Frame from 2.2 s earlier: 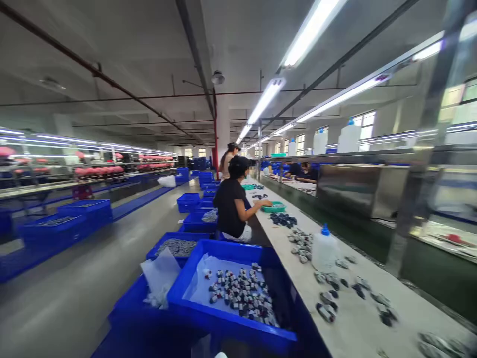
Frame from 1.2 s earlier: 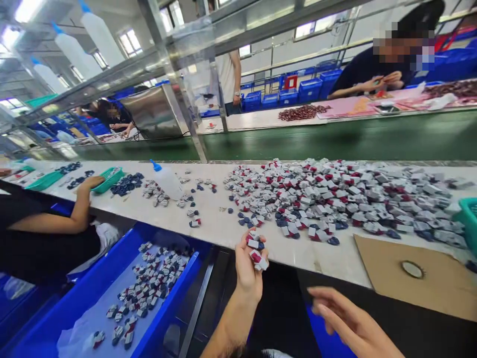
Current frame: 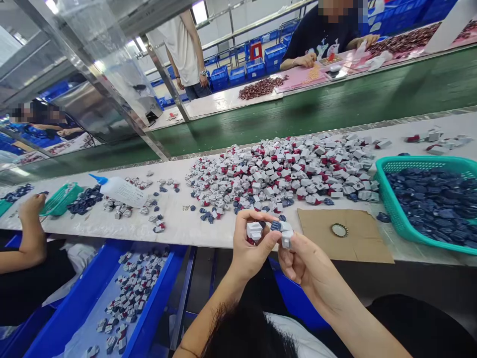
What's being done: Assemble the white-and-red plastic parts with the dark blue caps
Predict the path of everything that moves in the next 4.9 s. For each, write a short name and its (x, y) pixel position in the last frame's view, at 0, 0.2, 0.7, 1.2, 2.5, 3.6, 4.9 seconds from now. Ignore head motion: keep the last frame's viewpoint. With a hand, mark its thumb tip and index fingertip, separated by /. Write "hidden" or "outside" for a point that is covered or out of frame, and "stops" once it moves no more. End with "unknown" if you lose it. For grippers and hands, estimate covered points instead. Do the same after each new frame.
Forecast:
white-and-red parts with blue caps: (255, 232) (262, 234) (241, 223) (155, 250) (125, 290) hidden hidden
white-and-red parts with blue caps: (282, 233) (292, 238) (288, 239) (198, 235) hidden hidden hidden
left hand: (278, 233)/(262, 222) (280, 231)/(270, 220) (248, 216)/(250, 210) (142, 243)/(159, 239) (114, 297)/(127, 279) unknown
right hand: (290, 233)/(286, 250) (286, 246)/(278, 247) (297, 229)/(270, 236) (206, 232)/(191, 227) (127, 289)/(138, 284) (270, 254)/(266, 240) (282, 231)/(275, 236)

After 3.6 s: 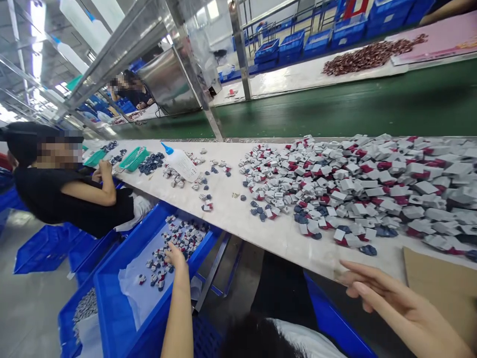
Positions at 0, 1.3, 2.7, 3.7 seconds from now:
handful of dark blue caps: hidden (308, 235) outside hidden
pile of white-and-red plastic parts: (358, 189) (358, 189) (358, 189) (396, 188)
right hand: (353, 293)/(341, 268) (398, 279)/(369, 274) unknown

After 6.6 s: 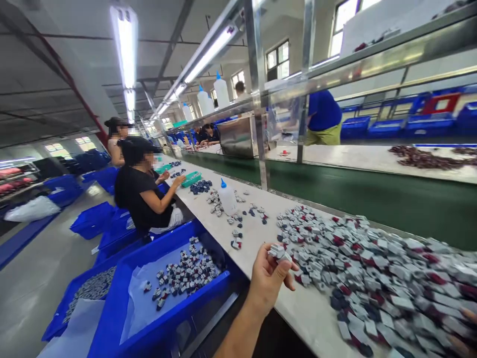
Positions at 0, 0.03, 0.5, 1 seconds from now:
small handful of white plastic parts: (279, 255) (281, 256) (294, 261) (307, 275)
left hand: (290, 262)/(282, 251) (293, 263)/(283, 255) (301, 264)/(303, 257) (323, 286)/(317, 276)

